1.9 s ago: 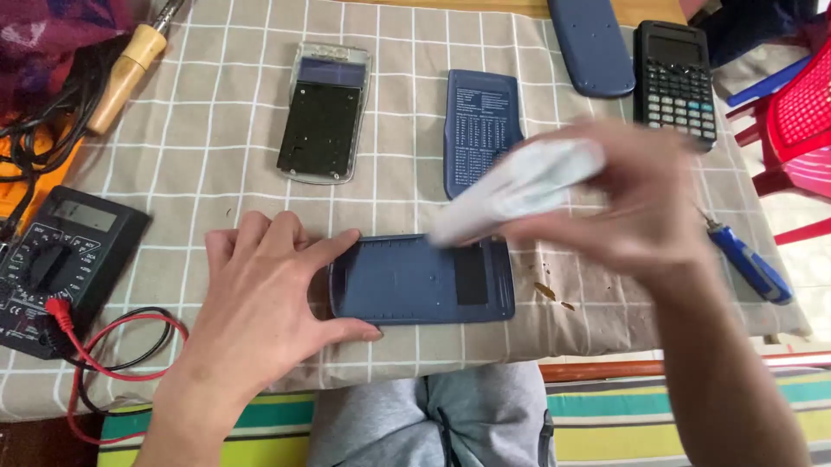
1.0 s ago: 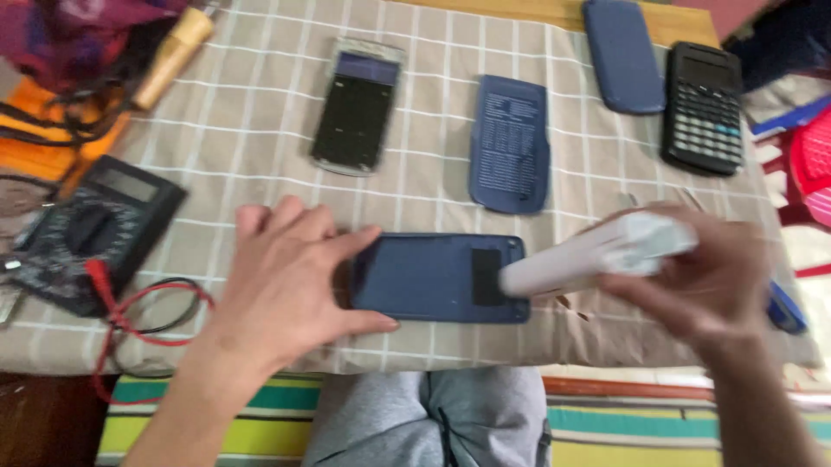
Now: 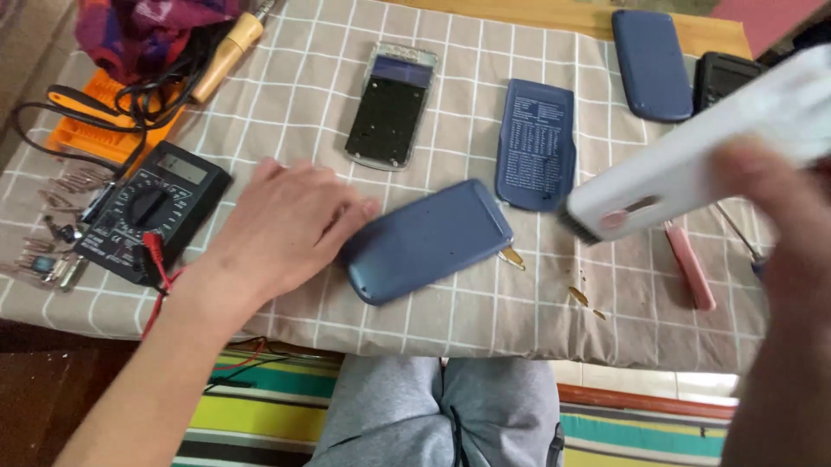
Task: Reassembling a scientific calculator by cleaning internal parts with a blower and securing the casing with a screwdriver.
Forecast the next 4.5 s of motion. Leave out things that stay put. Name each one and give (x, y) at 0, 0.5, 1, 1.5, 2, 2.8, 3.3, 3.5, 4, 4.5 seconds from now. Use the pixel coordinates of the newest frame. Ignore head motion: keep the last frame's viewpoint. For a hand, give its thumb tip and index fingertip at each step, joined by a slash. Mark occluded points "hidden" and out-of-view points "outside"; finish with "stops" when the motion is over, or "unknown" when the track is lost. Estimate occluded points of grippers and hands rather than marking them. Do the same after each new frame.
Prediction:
blue calculator back casing: (426, 241) (426, 235) (428, 242) (403, 257) (390, 241) (411, 247) (414, 78) (347, 39) outside (394, 72)
white cleaning brush: (701, 153) (567, 168) (648, 262) (643, 243) (652, 206) stops
left hand: (377, 205)/(342, 244) (401, 298)/(357, 233) (412, 325)/(361, 193) (417, 366)/(347, 223) (364, 81)/(343, 66) (318, 279)/(360, 237) (436, 142)/(356, 62) (385, 92)/(291, 37) (328, 57)/outside (429, 122)/(354, 71)
right hand: (731, 147)/(762, 120) (550, 157)/(593, 152) (670, 217)/(699, 198) (592, 231)/(626, 203) (448, 139)/(444, 143) (518, 330)/(497, 298) (528, 259)/(528, 140) (527, 64)/(516, 41) outside/(518, 2) (454, 14)/(450, 49)

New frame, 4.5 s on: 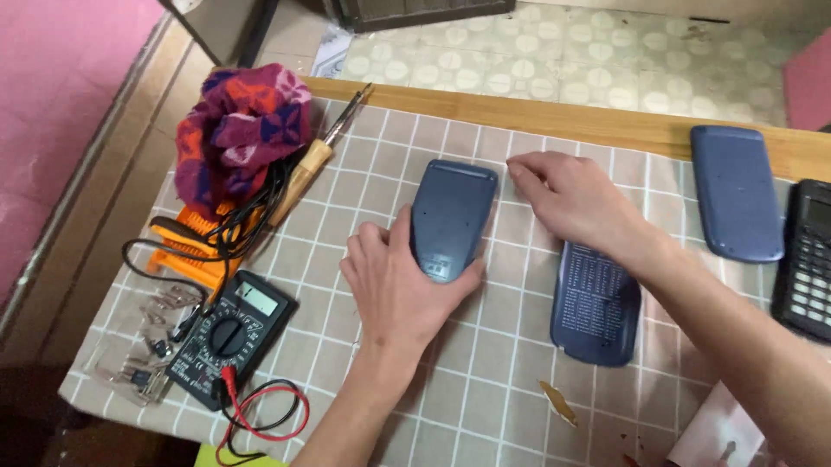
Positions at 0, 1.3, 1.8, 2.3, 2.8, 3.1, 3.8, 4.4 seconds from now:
blue calculator back casing: (451, 219) (455, 229) (452, 229) (454, 234) (468, 237) (468, 236) (469, 234) (468, 241)
left hand: (482, 268)/(412, 210) (445, 245)/(421, 202) (445, 248)/(417, 200) (440, 253)/(438, 193) (471, 213)/(465, 167) (464, 214)/(465, 171) (464, 220)/(465, 171) (463, 215)/(463, 164)
right hand: (514, 166)/(508, 185) (491, 182)/(488, 171) (450, 273)/(481, 160) (451, 277)/(473, 165) (453, 281)/(467, 165) (454, 314)/(468, 168) (454, 317)/(468, 166) (455, 310)/(459, 168)

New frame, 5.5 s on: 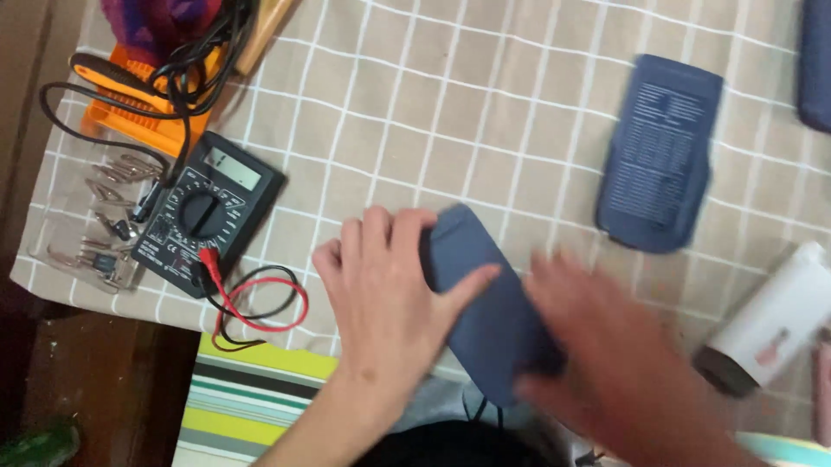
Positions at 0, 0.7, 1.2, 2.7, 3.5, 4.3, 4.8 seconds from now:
blue calculator back casing: (491, 305) (470, 296) (484, 298) (476, 304) (470, 299) (475, 304) (477, 302)
left hand: (495, 272)/(432, 224) (446, 261)/(412, 235) (446, 262)/(405, 216) (419, 257)/(406, 239) (418, 252)/(407, 235) (422, 255)/(430, 233) (421, 259)/(441, 234)
right hand: (527, 391)/(528, 281) (481, 363)/(501, 306) (495, 355)/(517, 325) (480, 354)/(492, 330) (481, 353)/(489, 324) (480, 414)/(496, 324) (495, 404)/(500, 331)

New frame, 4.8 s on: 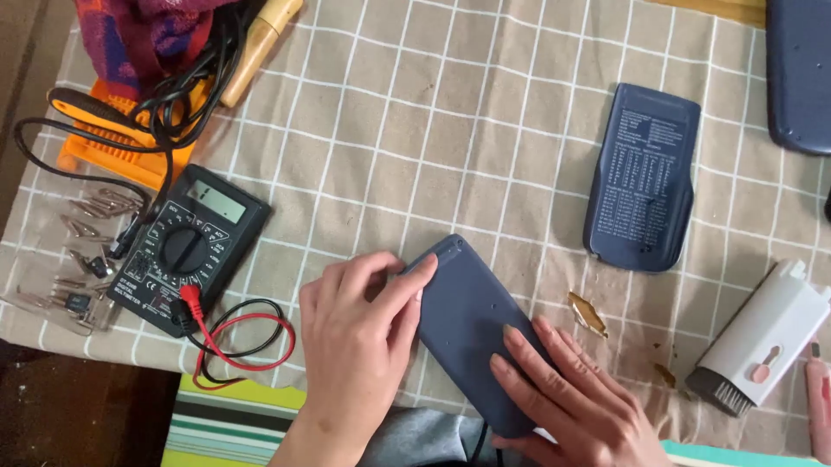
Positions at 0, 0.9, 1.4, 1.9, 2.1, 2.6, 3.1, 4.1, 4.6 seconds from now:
blue calculator back casing: (473, 332) (464, 325) (464, 319) (486, 294) (475, 276) (469, 280) (480, 277) (466, 273) (449, 257)
left hand: (414, 290)/(433, 263) (528, 418)/(514, 323) (514, 416)/(518, 315) (539, 348)/(508, 261) (566, 366)/(514, 261) (545, 335)/(504, 263) (555, 325)/(516, 258) (514, 307)/(518, 268) (479, 300)/(502, 267)
right hand: (494, 438)/(497, 361) (512, 437)/(501, 381) outside/(504, 365) (520, 409)/(505, 349) (513, 390)/(497, 341) (446, 297)/(478, 257) (648, 247)/(657, 239) (674, 242)/(668, 224) (663, 295)/(641, 276)

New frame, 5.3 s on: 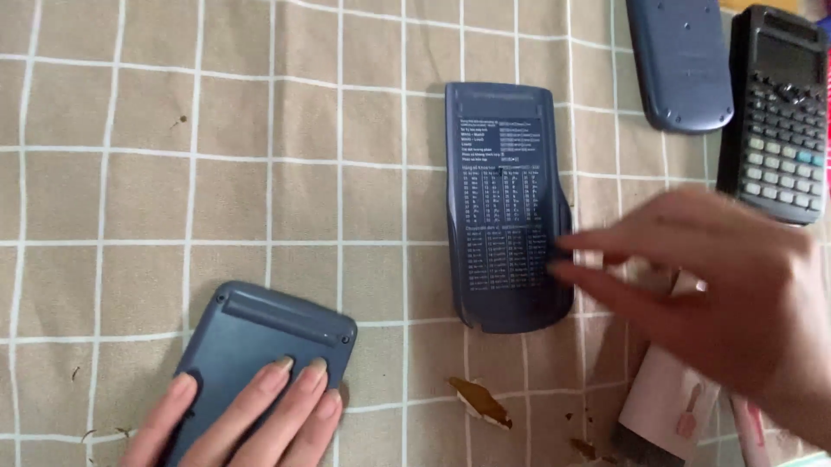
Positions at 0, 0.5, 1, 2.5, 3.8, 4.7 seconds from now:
blue calculator back casing: (260, 376) (253, 378) (259, 394) (274, 416) (243, 398) (241, 402)
left hand: (324, 409)/(335, 393) (297, 423)/(332, 399) outside/(324, 429) outside (271, 445)/(321, 415) (248, 464)/(304, 449)
right hand: (568, 277)/(573, 241) (523, 244)/(523, 217) (545, 222)/(550, 217) (407, 419)/(419, 412) (408, 438)/(397, 425) (407, 427)/(409, 412)

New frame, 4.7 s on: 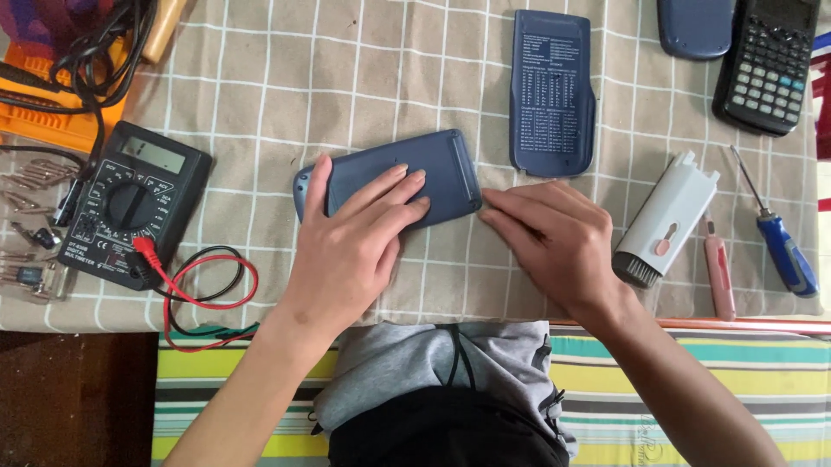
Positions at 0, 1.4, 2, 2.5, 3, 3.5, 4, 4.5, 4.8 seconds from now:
blue-handled screwdriver: (776, 236) (776, 236) (776, 236) (802, 223) (684, 187) (630, 157) (619, 159) stops
left hand: (386, 225)/(423, 211) (385, 225)/(425, 211) (387, 224)/(426, 208) (378, 218)/(439, 183) (439, 199)/(444, 189) stops
right hand: (483, 207)/(486, 194) (496, 222)/(490, 209) (808, 226)/(828, 191) (782, 253)/(793, 238) (774, 153)/(751, 168) (681, 109)/(644, 140) (666, 107)/(629, 147) (670, 106)/(632, 141) (646, 119)/(627, 142)

